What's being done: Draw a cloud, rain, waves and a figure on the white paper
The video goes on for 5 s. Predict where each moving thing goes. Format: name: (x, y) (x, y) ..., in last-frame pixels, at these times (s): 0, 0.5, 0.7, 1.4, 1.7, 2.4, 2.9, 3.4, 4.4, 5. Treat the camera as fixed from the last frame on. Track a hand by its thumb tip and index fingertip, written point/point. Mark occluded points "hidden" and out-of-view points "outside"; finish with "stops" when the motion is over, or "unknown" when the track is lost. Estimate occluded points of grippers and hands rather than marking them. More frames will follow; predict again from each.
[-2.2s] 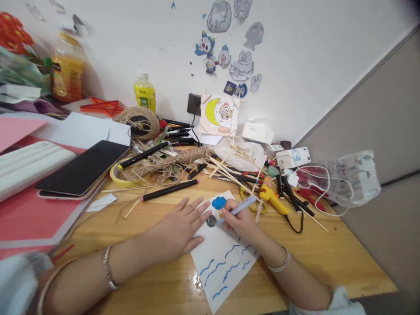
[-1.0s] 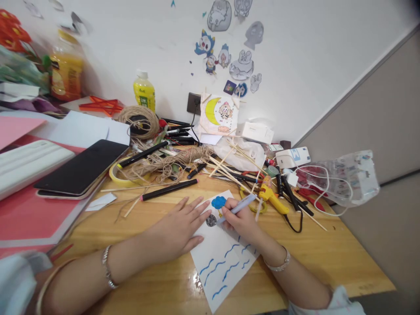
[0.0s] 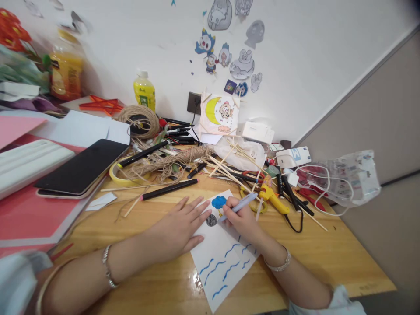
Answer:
light blue pen: (238, 207) (237, 209) (237, 209) (238, 212) (238, 212) (251, 206) (238, 209) stops
left hand: (203, 237)/(212, 213) (203, 237)/(212, 214) (202, 237)/(211, 213) (203, 244)/(213, 213) (202, 244)/(213, 214) (202, 236)/(206, 206) stops
right hand: (220, 205)/(229, 216) (217, 209)/(227, 219) (217, 210)/(227, 219) (219, 208)/(227, 222) (221, 207)/(227, 220) (230, 197)/(231, 200) (221, 205)/(223, 215) (216, 210)/(227, 221) stops

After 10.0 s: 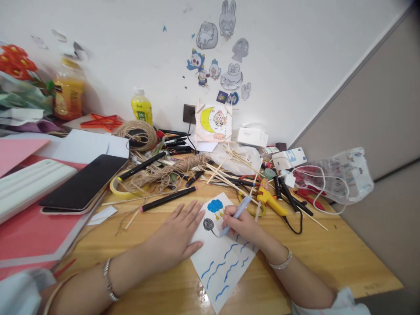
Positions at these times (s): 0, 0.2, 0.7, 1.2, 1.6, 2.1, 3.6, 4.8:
light blue pen: (236, 215) (236, 216) (236, 216) (235, 216) (234, 215) (234, 215) (234, 211) (220, 220)
right hand: (219, 217)/(227, 227) (220, 217)/(227, 228) (221, 218)/(228, 228) (220, 217)/(228, 227) (218, 216)/(227, 226) (217, 217)/(226, 226) (220, 208)/(228, 219) (224, 205)/(217, 208)

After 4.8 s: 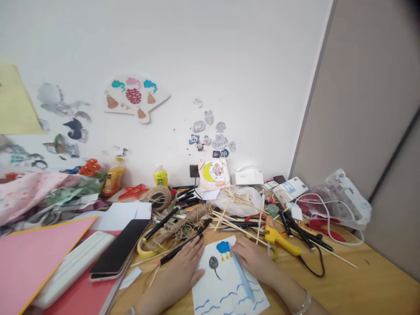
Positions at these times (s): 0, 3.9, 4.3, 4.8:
wooden stick frame: (239, 213) (213, 178) (215, 181) (215, 181)
left hand: (203, 269)/(206, 247) (205, 260)/(207, 264) (196, 259)/(205, 257) (199, 266)/(206, 254)
right hand: (236, 251)/(230, 256) (227, 191)/(220, 186) (238, 263)/(234, 248) (242, 259)/(233, 260)

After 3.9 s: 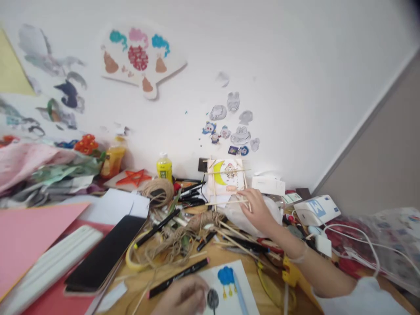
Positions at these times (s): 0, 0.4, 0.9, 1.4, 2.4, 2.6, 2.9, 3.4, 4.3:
light blue pen: (241, 297) (241, 297) (241, 297) (251, 279) (272, 298) (261, 280) (250, 280) (251, 281) (291, 273)
white drawing paper: (226, 296) (226, 296) (226, 296) outside outside outside outside outside outside
left hand: (206, 292)/(207, 294) (196, 288)/(206, 285) (198, 297)/(207, 280) (202, 296)/(208, 273) (214, 284)/(221, 277) (213, 281)/(220, 278) (214, 283)/(221, 279) (219, 286)/(225, 278) (217, 280)/(223, 279)
right hand: (243, 205)/(235, 197) (245, 301)/(241, 274) (251, 295)/(239, 293) (260, 283)/(250, 278) (245, 280)/(242, 277) (231, 280)/(237, 294) (226, 284)/(236, 297) (226, 287)/(236, 301) (259, 253)/(263, 270)

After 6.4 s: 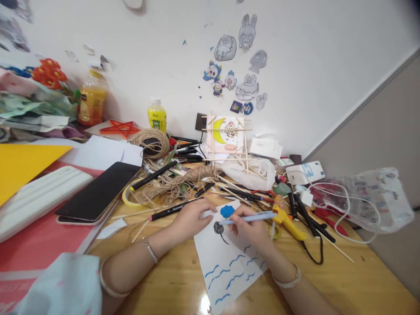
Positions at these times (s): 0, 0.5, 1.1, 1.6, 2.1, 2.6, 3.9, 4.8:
light blue pen: (248, 219) (240, 220) (239, 220) (249, 219) (243, 221) stops
left hand: (209, 216)/(217, 213) (210, 220)/(218, 216) (211, 223)/(218, 219) (206, 218)/(218, 215) (213, 225)/(219, 213) stops

